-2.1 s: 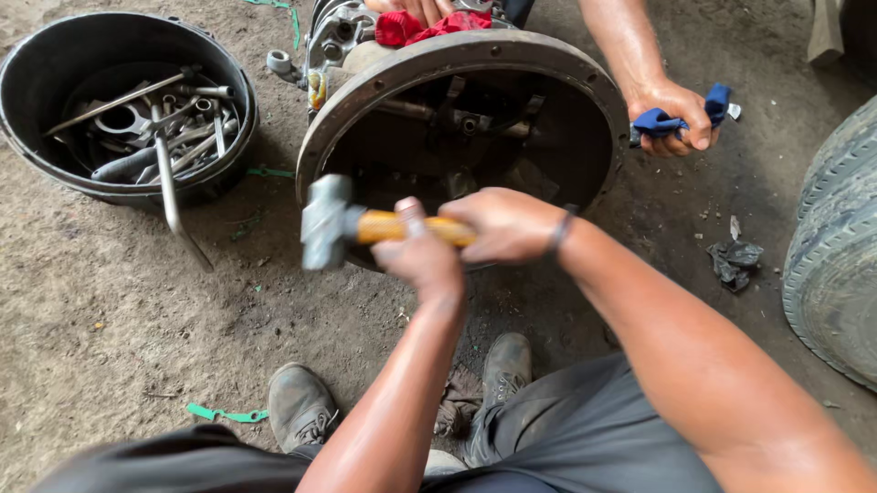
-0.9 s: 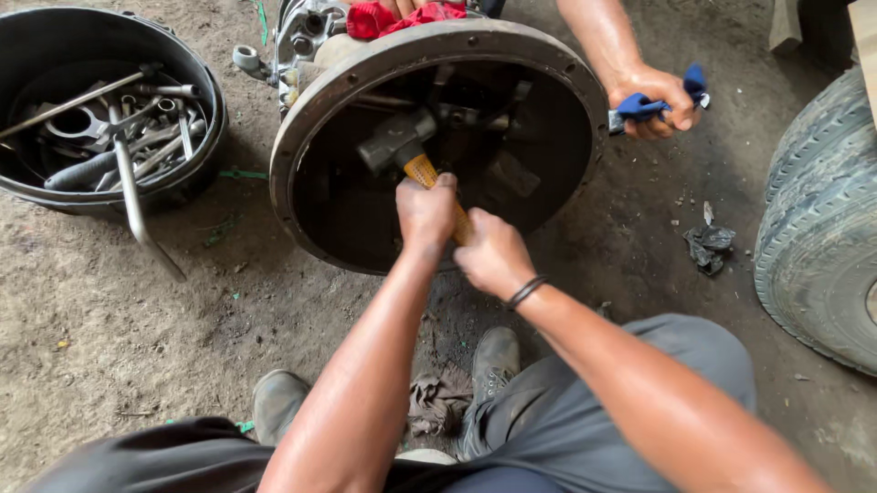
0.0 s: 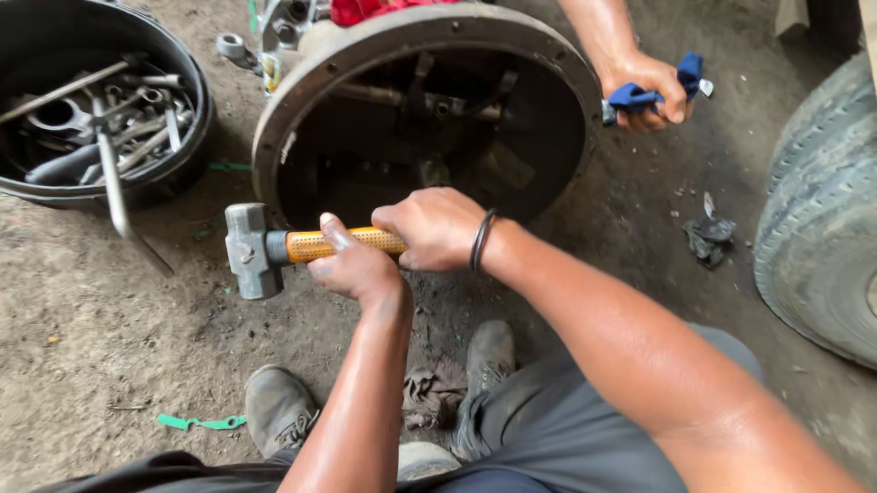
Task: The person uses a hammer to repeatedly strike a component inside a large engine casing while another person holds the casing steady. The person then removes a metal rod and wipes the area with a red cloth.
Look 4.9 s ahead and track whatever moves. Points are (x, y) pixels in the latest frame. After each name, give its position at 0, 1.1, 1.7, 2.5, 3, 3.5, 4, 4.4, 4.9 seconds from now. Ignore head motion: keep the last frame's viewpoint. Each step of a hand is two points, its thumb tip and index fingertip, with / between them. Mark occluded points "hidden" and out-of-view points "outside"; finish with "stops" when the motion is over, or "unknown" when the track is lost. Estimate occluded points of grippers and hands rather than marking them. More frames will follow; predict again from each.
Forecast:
sledgehammer with orange handle: (295, 248) (317, 198) (308, 216) (384, 152) (324, 200) (382, 161) (388, 164) (364, 201) (404, 208)
left hand: (330, 208)/(348, 226) (356, 178)/(364, 199) (346, 193)/(359, 212) (407, 156)/(402, 177) (368, 186)/(366, 204) (402, 160)/(397, 180) (410, 169)/(410, 189) (404, 184)/(417, 207) (433, 199)/(434, 226)
right hand: (413, 251)/(404, 232) (420, 238)/(418, 218) (413, 250)/(410, 228) (427, 236)/(429, 218) (406, 242)/(410, 223) (440, 246)/(446, 221) (459, 244)/(453, 218) (473, 226)/(457, 205) (506, 250)/(487, 214)

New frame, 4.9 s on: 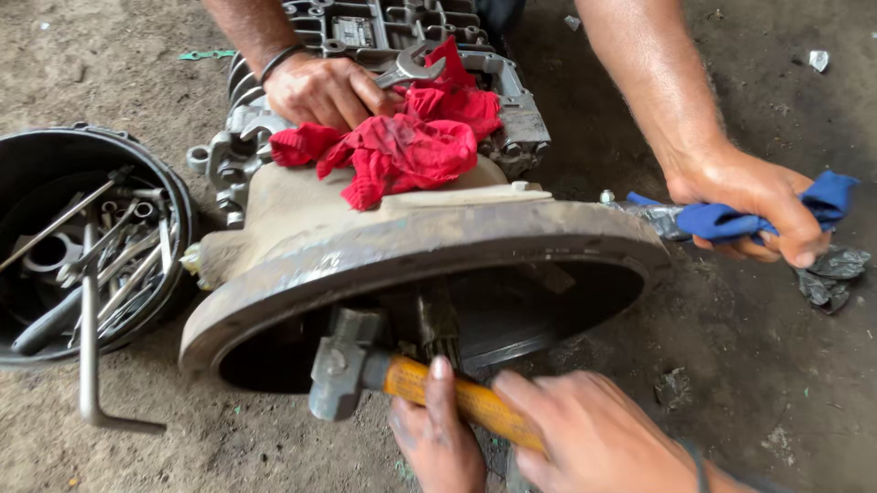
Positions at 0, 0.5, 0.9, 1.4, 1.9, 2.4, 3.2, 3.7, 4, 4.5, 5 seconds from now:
sledgehammer with orange handle: (400, 377) (459, 407) (483, 404) (489, 394) (476, 388) (461, 396) (429, 420) (264, 435) (250, 451) (332, 400) (357, 362)
left hand: (438, 363)/(445, 379) (504, 407)/(491, 399) (519, 394)/(508, 382) (520, 384)/(509, 366) (513, 390)/(511, 402) (482, 405)/(496, 400) (29, 371)/(56, 360) outside outside outside outside
right hand: (528, 459)/(508, 391) (595, 439)/(575, 402) (616, 434)/(602, 408) (628, 432)/(604, 395) (587, 481)/(593, 428) (578, 482)/(568, 434) (422, 472)/(436, 447) (325, 472)/(330, 432) (312, 482)/(317, 442) (348, 452)/(363, 406) (371, 414)/(381, 374)

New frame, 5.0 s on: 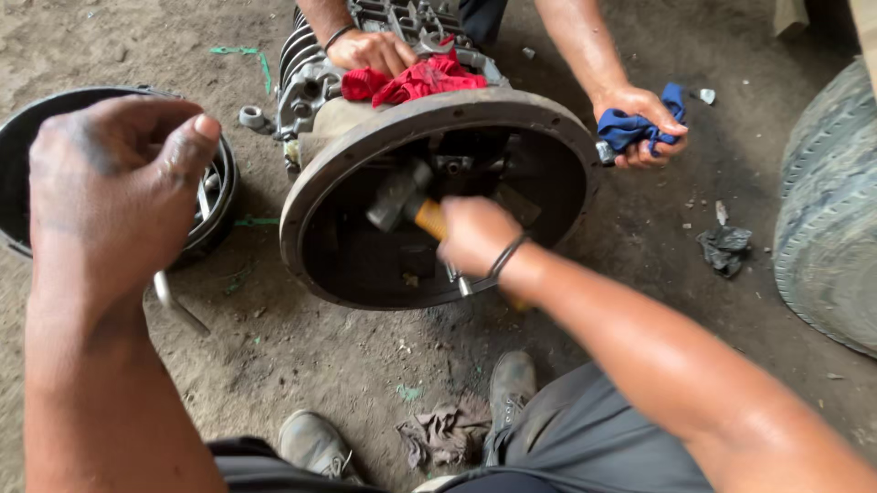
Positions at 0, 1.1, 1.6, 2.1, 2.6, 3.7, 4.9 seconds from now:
sledgehammer with orange handle: (428, 215) (406, 215) (331, 351) (302, 478) (434, 331) (505, 341) (510, 317)
left hand: (210, 126)/(189, 114) (200, 125)/(183, 116) (207, 133)/(191, 119) (210, 126)/(200, 112) (311, 182)/(293, 163) (404, 190)/(394, 191) (409, 246)/(405, 234)
right hand: (439, 244)/(441, 226) (423, 250)/(424, 228) (406, 354)/(401, 342) (373, 460)/(374, 444) (462, 360)/(459, 339) (597, 152)/(590, 151) (603, 165)/(591, 168)

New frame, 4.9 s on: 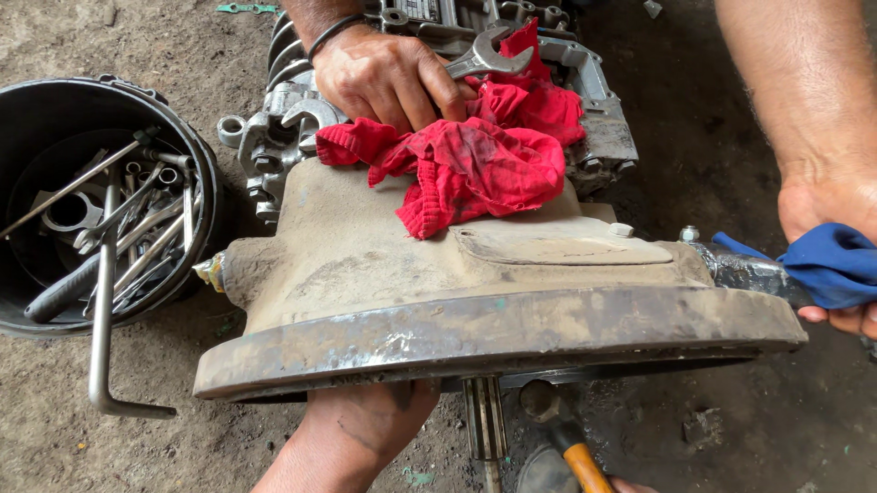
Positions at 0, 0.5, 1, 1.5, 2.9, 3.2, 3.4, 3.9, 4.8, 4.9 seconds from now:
sledgehammer with orange handle: (573, 449) (569, 455) (556, 470) outside hidden hidden (524, 447) outside (609, 477) (602, 490)
left hand: (433, 369)/(431, 343) (432, 359)/(432, 337) (405, 344)/(391, 319) (377, 272)/(369, 247) (351, 263)/(337, 245) (356, 279)/(343, 259) (396, 296)/(374, 272) (424, 301)/(393, 278) (481, 339)/(450, 294) (485, 329)/(456, 284)
right hand: (798, 254)/(767, 245) (614, 449)/(599, 448) outside outside unknown

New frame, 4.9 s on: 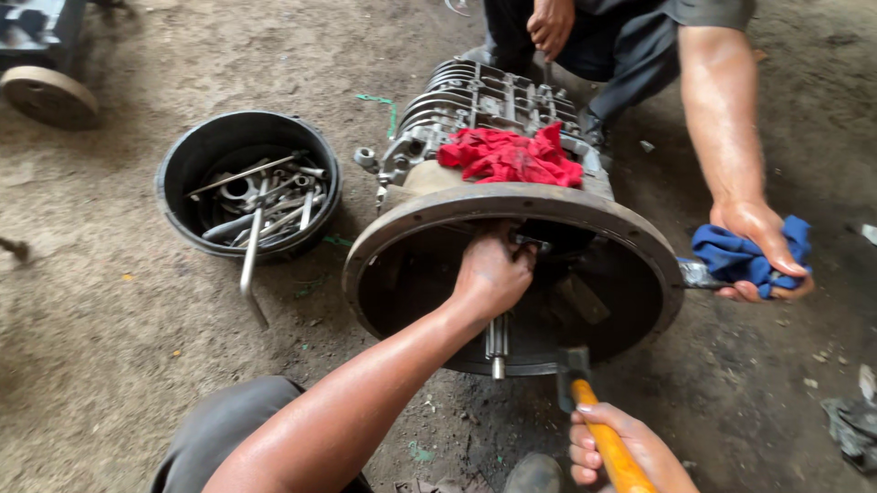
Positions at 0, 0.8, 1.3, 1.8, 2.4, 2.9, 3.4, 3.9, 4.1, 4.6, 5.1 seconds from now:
sledgehammer with orange handle: (586, 398) (594, 402) (598, 415) (586, 415) (591, 419) (598, 413) (602, 420) (600, 421) (594, 420) (497, 372) (435, 287)
left hand: (528, 247)/(517, 229) (513, 234)/(507, 219) (512, 233)/(509, 222) (521, 231)/(511, 220) (505, 222)/(492, 212) (490, 219)/(475, 209) (493, 214)/(483, 201) (491, 214)/(477, 202) (493, 216)/(479, 203) (402, 222)/(392, 211) (388, 219)/(382, 209)
right hand: (583, 411)/(581, 422) (584, 412)/(593, 446) (580, 421)/(590, 449) (571, 425)/(582, 456) (581, 425)/(588, 457) (589, 421)/(595, 454) (588, 431)/(598, 465) (584, 430)/(594, 457) (579, 430)/(590, 456) (498, 429)/(509, 403) (444, 331)/(453, 310)

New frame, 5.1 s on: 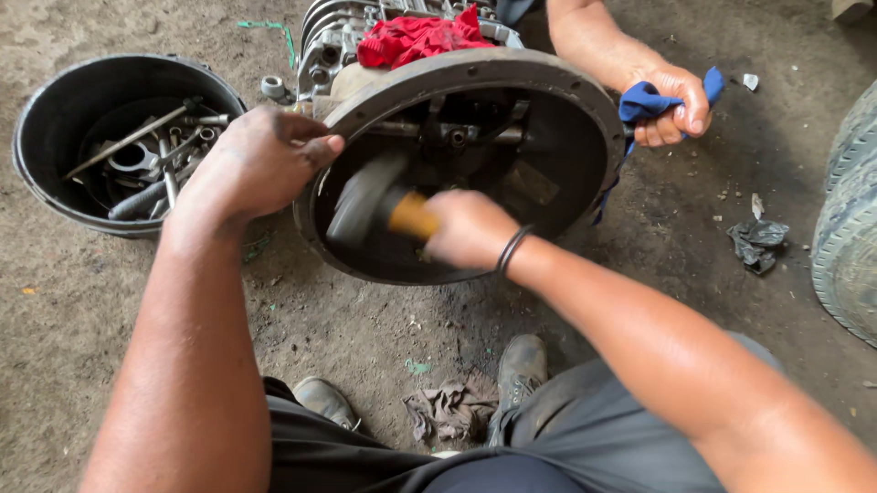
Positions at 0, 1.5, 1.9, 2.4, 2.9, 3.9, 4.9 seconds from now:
sledgehammer with orange handle: (403, 212) (365, 319) (314, 407) (340, 317) (386, 296) (394, 273) (452, 229)
left hand: (342, 141)/(326, 134) (344, 132)/(328, 137) (343, 141)/(330, 146) (326, 142)/(326, 136) (314, 130)/(317, 142) (349, 131)/(337, 128) (324, 135)/(321, 131)
right hand: (425, 254)/(426, 231) (432, 309)/(407, 296) (401, 376)/(359, 364) (410, 332)/(387, 299) (441, 320)/(424, 291) (440, 289)/(427, 270) (462, 261)/(459, 242)

